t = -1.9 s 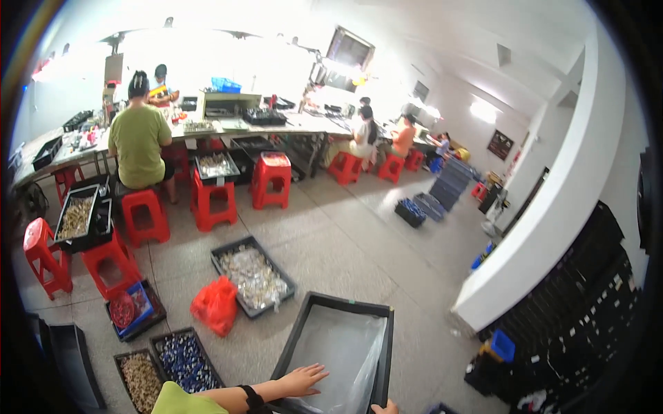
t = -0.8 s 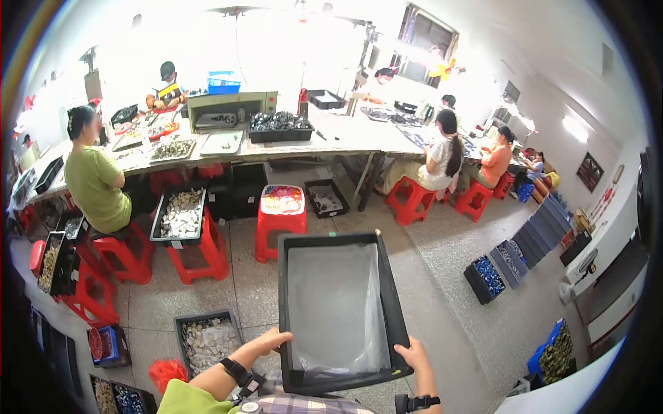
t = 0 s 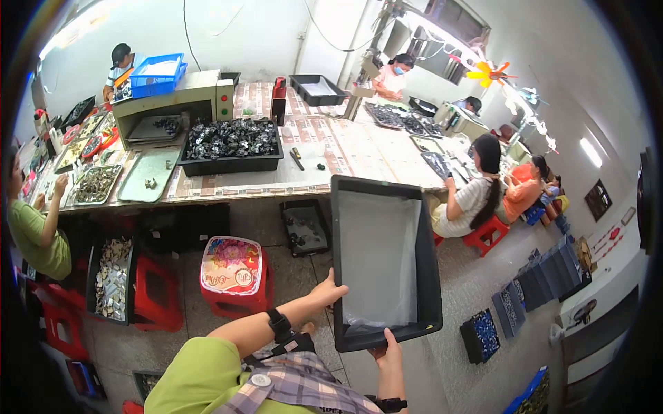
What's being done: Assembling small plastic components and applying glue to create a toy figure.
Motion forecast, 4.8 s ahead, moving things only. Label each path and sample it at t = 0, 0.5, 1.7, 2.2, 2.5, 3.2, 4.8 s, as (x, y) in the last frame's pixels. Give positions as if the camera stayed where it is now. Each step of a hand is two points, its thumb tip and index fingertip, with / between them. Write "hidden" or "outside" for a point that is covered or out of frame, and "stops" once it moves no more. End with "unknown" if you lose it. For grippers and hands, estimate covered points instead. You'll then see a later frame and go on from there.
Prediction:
black tray with clear plastic liner: (381, 261) (377, 190) (360, 164) (362, 170) (359, 163) stops
left hand: (345, 290)/(332, 269) (264, 225)/(266, 230) (209, 213)/(208, 216) (172, 186)/(172, 188) (145, 195)/(142, 197) (157, 159)/(156, 153) (195, 192)/(195, 193)
right hand: (386, 332)/(382, 330) (387, 234)/(386, 235) (375, 196)/(373, 202) (384, 201)/(382, 209) (366, 183)/(366, 191) (387, 189)/(393, 195) (317, 159)/(323, 158)

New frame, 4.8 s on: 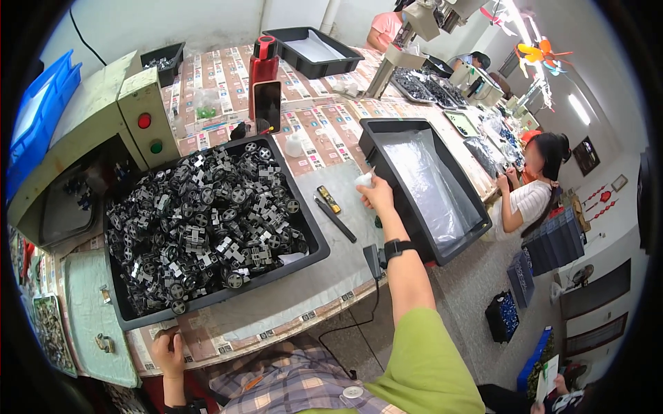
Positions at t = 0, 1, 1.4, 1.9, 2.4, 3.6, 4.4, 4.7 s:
small white glue bottle: (365, 182) (357, 186) (353, 189) (351, 189) (395, 278) (402, 371) (399, 376) (399, 375)
yellow and black utility knife: (328, 200) (321, 185) (382, 190) (358, 190) (411, 284) (428, 385) stops
left hand: (177, 335)/(176, 333) (177, 337)/(178, 337) (177, 336)/(178, 336) (178, 336)/(176, 331) (215, 335)/(223, 336) (399, 378)/(398, 370) (394, 383)/(394, 375) (395, 382)/(393, 375)
right hand: (359, 189)/(364, 182) (328, 192)/(331, 188) (368, 189)/(376, 182) (344, 197)/(356, 182) (387, 282)/(399, 268) (425, 385)/(427, 379) (425, 385)/(416, 388) (426, 385)/(417, 387)

